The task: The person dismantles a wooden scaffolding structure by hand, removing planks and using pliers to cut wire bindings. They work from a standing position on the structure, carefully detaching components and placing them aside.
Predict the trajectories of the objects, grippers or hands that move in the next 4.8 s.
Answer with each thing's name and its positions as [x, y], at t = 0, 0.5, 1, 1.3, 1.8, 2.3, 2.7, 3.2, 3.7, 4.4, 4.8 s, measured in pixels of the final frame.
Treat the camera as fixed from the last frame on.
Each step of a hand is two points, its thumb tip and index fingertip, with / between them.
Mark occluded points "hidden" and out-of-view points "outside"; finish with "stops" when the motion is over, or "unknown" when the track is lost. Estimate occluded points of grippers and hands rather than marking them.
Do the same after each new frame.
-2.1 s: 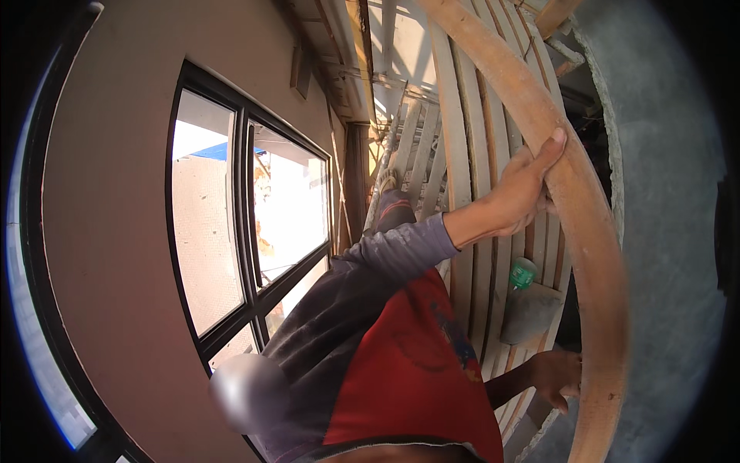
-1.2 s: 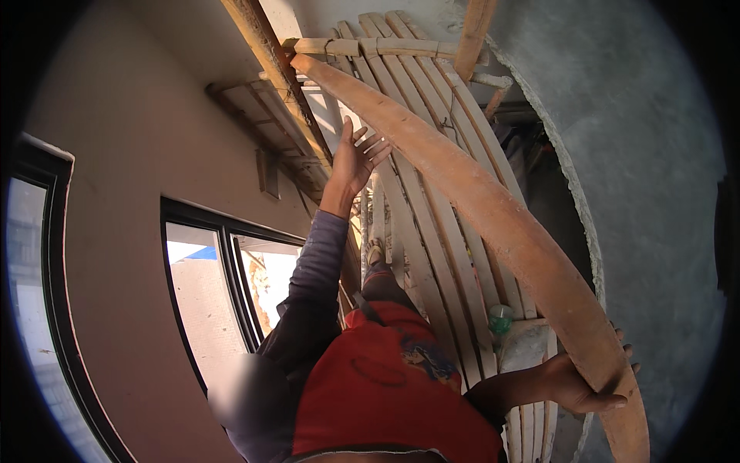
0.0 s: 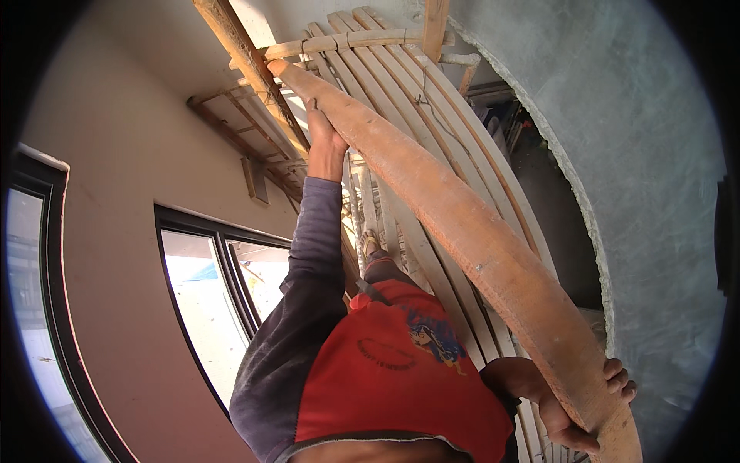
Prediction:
long wooden beam: [509, 272] [507, 257] [521, 294] [518, 306] [627, 457] [643, 449] [628, 441] [467, 297] [581, 341] [634, 378] [637, 356]
left hand: [312, 100]/[334, 88] [307, 86]/[334, 82] [332, 93]/[343, 93] [330, 97]/[343, 95] [333, 95]/[348, 95] [336, 116]/[349, 117] [307, 158]/[321, 156] [327, 171]/[340, 168] [306, 138]/[299, 131] [433, 243]/[438, 194] [395, 224]/[401, 188]
right hand: [584, 449]/[627, 412] [589, 434]/[628, 395] [594, 443]/[622, 415] outside/[619, 445] unknown

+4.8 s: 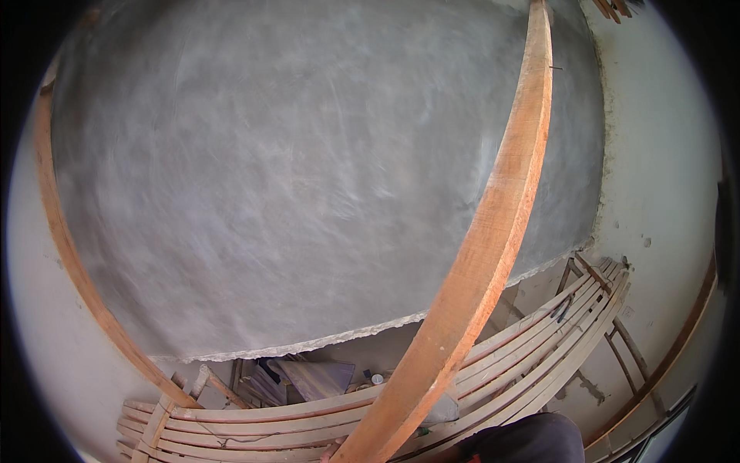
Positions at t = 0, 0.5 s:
long wooden beam: [468, 295] [417, 267]
right hand: [362, 438]/[353, 391] [348, 438]/[338, 399]

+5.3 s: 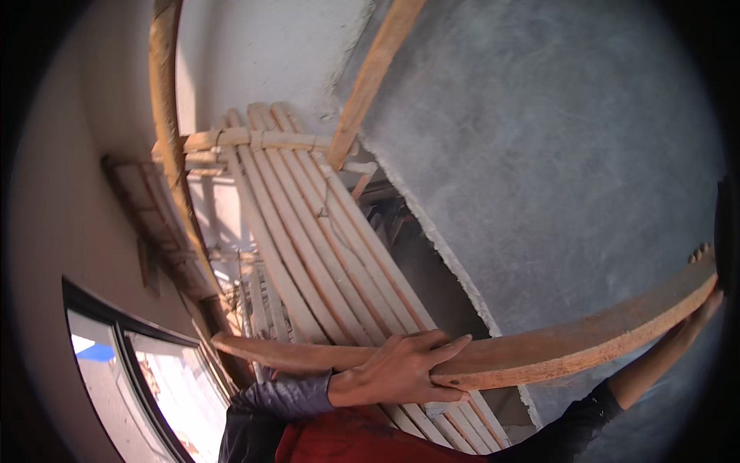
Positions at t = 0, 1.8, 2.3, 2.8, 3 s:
long wooden beam: [509, 360] [407, 353] [408, 340] [422, 295] [431, 253]
left hand: [459, 395]/[465, 339] [377, 374]/[371, 342] [377, 366]/[374, 327] [403, 325]/[397, 276] [431, 288]/[419, 232]

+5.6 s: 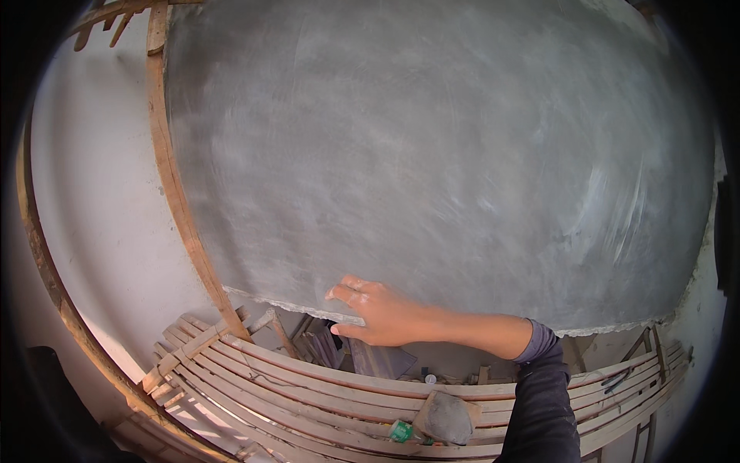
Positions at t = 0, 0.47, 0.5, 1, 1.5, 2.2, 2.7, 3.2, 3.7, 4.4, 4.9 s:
right hand: [337, 329]/[334, 299] [457, 309]/[460, 282] [470, 307]/[474, 278] [572, 375]/[576, 366] [541, 457]/outside outside outside outside unknown

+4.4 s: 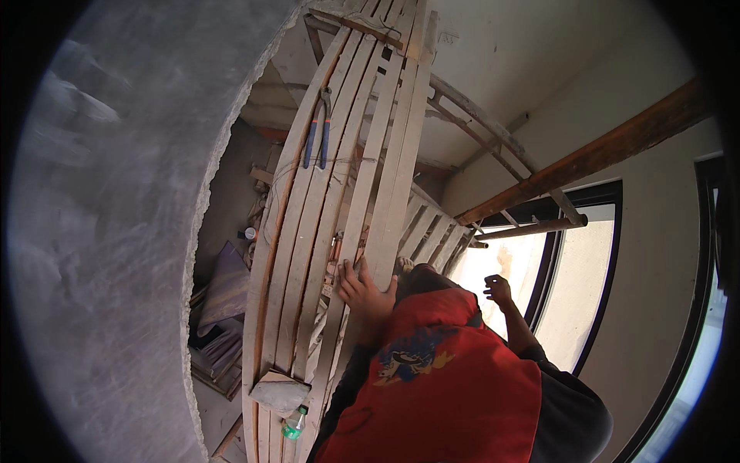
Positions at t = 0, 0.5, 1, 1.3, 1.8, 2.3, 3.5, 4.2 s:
left hand: [394, 278]/[362, 258] [394, 278]/[363, 262] [388, 291]/[357, 270] [392, 284]/[349, 262] [390, 282]/[346, 262] [389, 281]/[346, 260] [390, 264]/[352, 251] [386, 240]/[354, 237]
right hand: [485, 281]/[485, 281] [476, 253]/[477, 255] [471, 204]/[467, 200] [469, 196]/[465, 195] [472, 195]/[470, 198] [475, 200]/[473, 201] [460, 177]/[462, 182] [427, 169]/[433, 171]

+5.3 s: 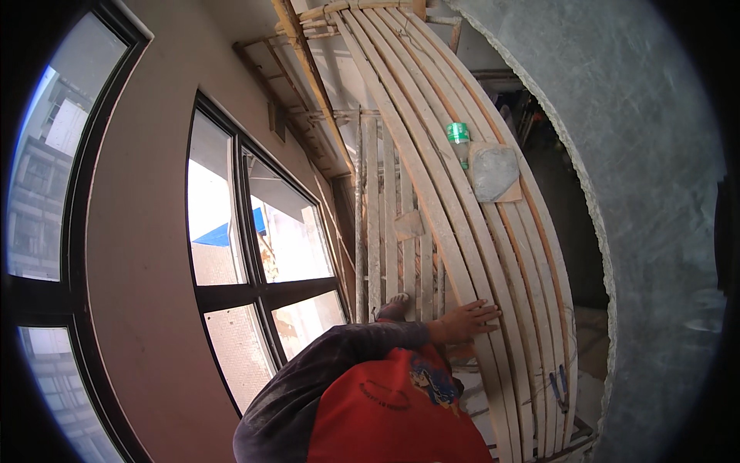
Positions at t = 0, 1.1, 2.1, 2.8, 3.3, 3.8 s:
blue-handled pliers: [561, 390] [561, 390] [550, 411] [558, 402] [572, 423] [582, 435]
left hand: [472, 340]/[497, 328] [340, 293]/[339, 288] [364, 330]/[360, 323] [365, 334]/[364, 328] [407, 316]/[407, 305] [396, 326]/[395, 317]
right hand: [455, 367]/[449, 369] [556, 413]/[547, 426] [560, 407]/[563, 411] [564, 395]/[567, 395] [567, 417]/[583, 421] [585, 430]/[595, 432]

